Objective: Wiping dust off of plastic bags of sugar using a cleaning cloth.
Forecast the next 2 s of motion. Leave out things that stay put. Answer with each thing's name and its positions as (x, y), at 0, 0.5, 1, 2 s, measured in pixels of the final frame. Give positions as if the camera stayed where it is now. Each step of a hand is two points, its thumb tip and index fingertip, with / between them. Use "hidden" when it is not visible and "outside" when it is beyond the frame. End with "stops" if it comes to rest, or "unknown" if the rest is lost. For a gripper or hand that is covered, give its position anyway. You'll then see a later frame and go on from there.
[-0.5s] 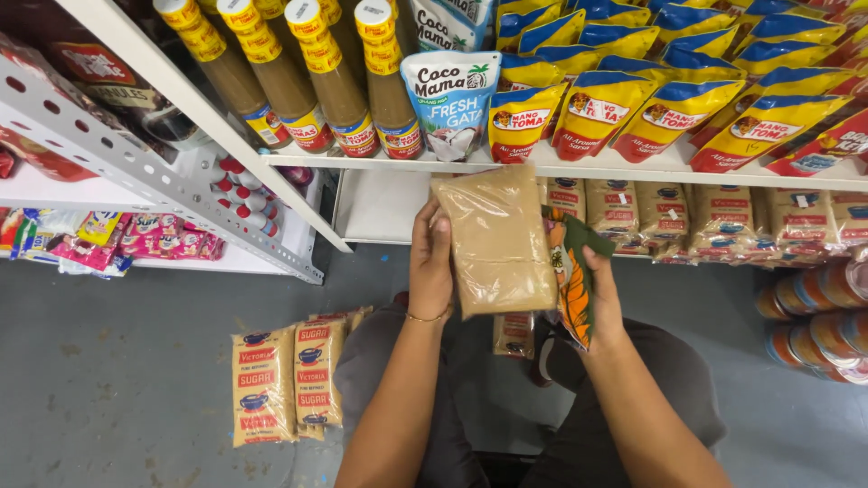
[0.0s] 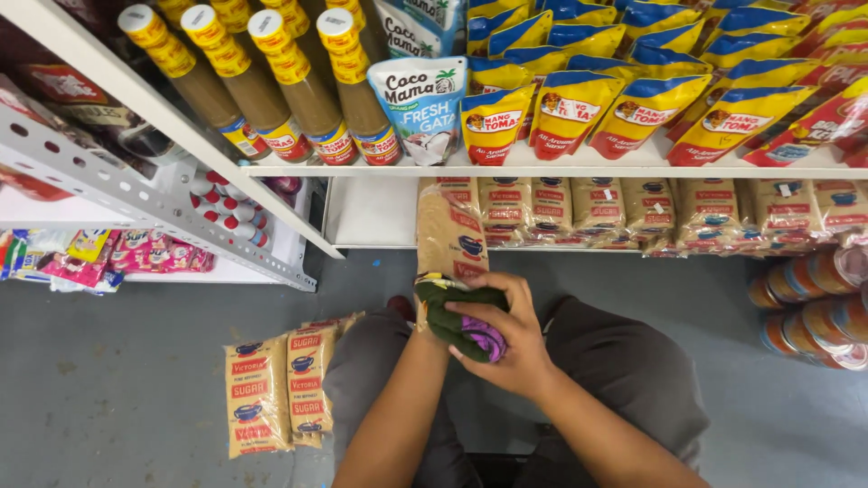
plastic bag of brown sugar: (450, 248) (485, 301) (487, 264) (493, 301)
green patterned cleaning cloth: (461, 319) (550, 259) (470, 317) (567, 260)
left hand: (425, 230)/(469, 206) (446, 238)/(520, 223) (438, 234)/(503, 222) (451, 242)/(529, 238)
right hand: (456, 346)/(455, 304) (536, 264)/(559, 240) (463, 330)/(472, 293) (548, 274)/(549, 237)

